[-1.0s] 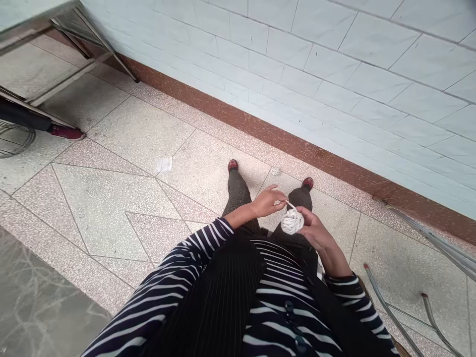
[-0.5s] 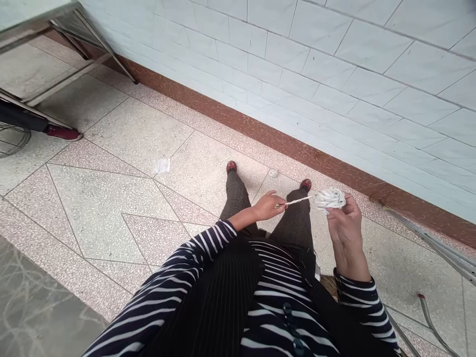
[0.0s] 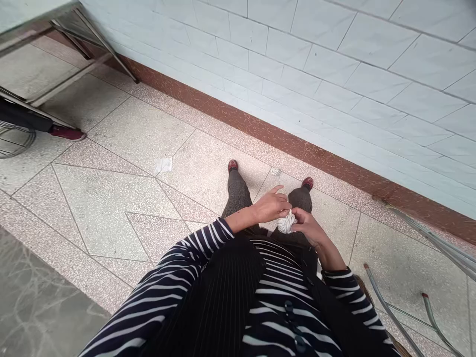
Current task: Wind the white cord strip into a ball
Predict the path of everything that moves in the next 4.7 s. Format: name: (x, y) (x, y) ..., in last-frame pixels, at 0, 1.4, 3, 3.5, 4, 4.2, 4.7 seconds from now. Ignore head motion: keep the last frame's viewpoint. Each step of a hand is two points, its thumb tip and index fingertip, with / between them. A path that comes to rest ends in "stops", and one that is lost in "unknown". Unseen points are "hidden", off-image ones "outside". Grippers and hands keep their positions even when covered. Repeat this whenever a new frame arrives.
large white cord ball: (287, 222) (295, 222) hidden (436, 225) (297, 213) (285, 213) (278, 217)
left hand: (289, 210)/(289, 212) (286, 204)/(286, 206) (267, 184)/(270, 184) (268, 147)/(275, 145) (270, 198)/(275, 191) (280, 219)/(288, 212) (278, 216)/(280, 218)

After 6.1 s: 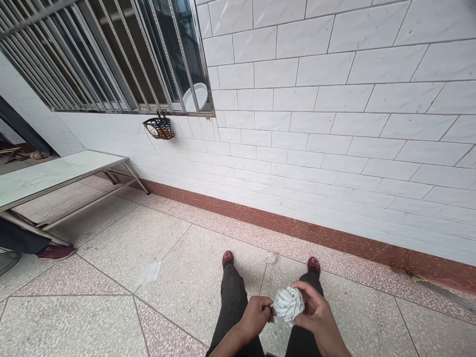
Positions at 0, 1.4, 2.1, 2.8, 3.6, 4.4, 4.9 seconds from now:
large white cord ball: (289, 303) (296, 278) (282, 296) (290, 292) (291, 331) (324, 308) (292, 325)
right hand: (290, 318)/(291, 289) (294, 288)/(297, 266) (285, 302)/(285, 284) (291, 300)/(293, 286) (298, 344)/(287, 304) (334, 325)/(321, 282) (303, 338)/(289, 300)

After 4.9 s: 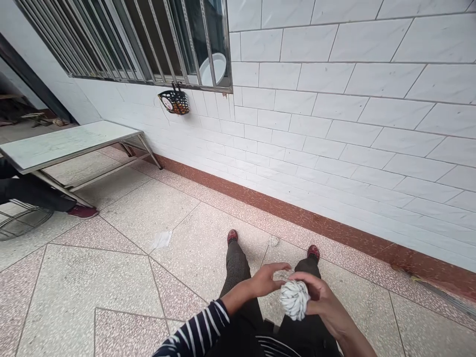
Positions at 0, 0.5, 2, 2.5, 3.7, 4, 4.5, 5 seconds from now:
large white cord ball: (295, 298) (335, 258) (287, 284) (282, 301) (310, 262) (283, 311) (300, 281) (294, 271)
left hand: (287, 284)/(290, 272) (270, 268)/(274, 268) (292, 289)/(291, 290) (278, 284)/(274, 294) (284, 301)/(282, 310) (282, 287)/(281, 295) (285, 277)/(287, 283) (282, 278)/(281, 283)
right hand: (304, 311)/(293, 278) (331, 260)/(333, 256) (291, 291)/(289, 270) (287, 307)/(284, 289) (307, 269)/(314, 260) (290, 312)/(289, 297) (305, 290)/(300, 266) (292, 276)/(292, 262)

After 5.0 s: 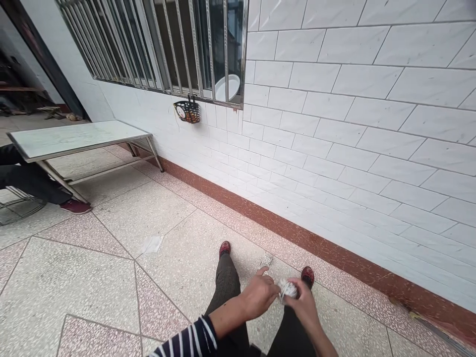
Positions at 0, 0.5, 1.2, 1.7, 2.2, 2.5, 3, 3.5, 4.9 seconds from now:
large white cord ball: (288, 291) (278, 322) (294, 305) (298, 304) (303, 293) (305, 276) (306, 280) (292, 278) (296, 290)
left hand: (275, 297)/(273, 304) (276, 297)/(273, 303) (280, 311)/(277, 318) (272, 295)/(276, 302) (275, 299)/(280, 307) (275, 312)/(280, 319) (271, 301)/(275, 307) (273, 310)/(272, 318) (287, 272)/(291, 272)
right hand: (285, 296)/(286, 281) (284, 331)/(276, 312) (298, 310)/(296, 291) (302, 312)/(302, 285) (306, 303)/(304, 274) (303, 283)/(308, 264) (305, 286)/(310, 268) (289, 283)/(295, 269) (299, 298)/(296, 277)

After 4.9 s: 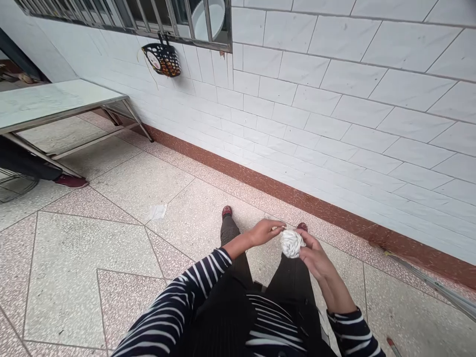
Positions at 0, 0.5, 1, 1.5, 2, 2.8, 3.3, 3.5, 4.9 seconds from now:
large white cord ball: (292, 243) (309, 215) (315, 215) (297, 221) (273, 258) (288, 265) (312, 266) (341, 246) hidden
left hand: (283, 229)/(287, 229) (278, 216)/(278, 223) (269, 218)/(273, 218) (275, 221)/(282, 212) (264, 258)/(267, 262) (262, 256)/(262, 262) (268, 248)/(269, 254) (271, 239)/(270, 242) (269, 177)/(268, 182)
right hand: (294, 249)/(292, 233) (312, 221)/(313, 208) (319, 222)/(318, 204) (301, 227)/(300, 213) (278, 259)/(275, 251) (295, 274)/(291, 250) (319, 275)/(314, 248) (346, 253)/(343, 240) unknown

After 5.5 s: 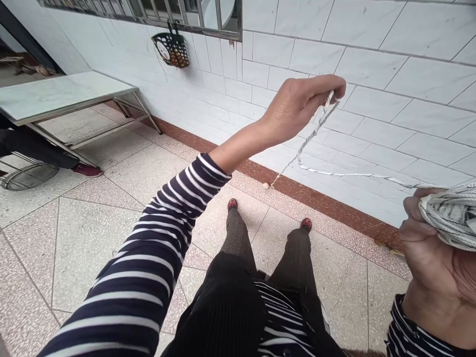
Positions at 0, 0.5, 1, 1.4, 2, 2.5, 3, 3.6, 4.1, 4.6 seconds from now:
large white cord ball: hidden (355, 202) (284, 232) (287, 238) (295, 245) (308, 238) (295, 244) (307, 231) (333, 232) (363, 228)
left hand: (297, 92)/(313, 121) (272, 205)/(274, 207) (280, 231)/(287, 229) (282, 229)/(286, 232) (284, 238)/(287, 241) (286, 251)/(283, 262) (286, 242)/(287, 245) (281, 232)/(283, 239) (275, 216)/(274, 221) (285, 224)/(283, 227)

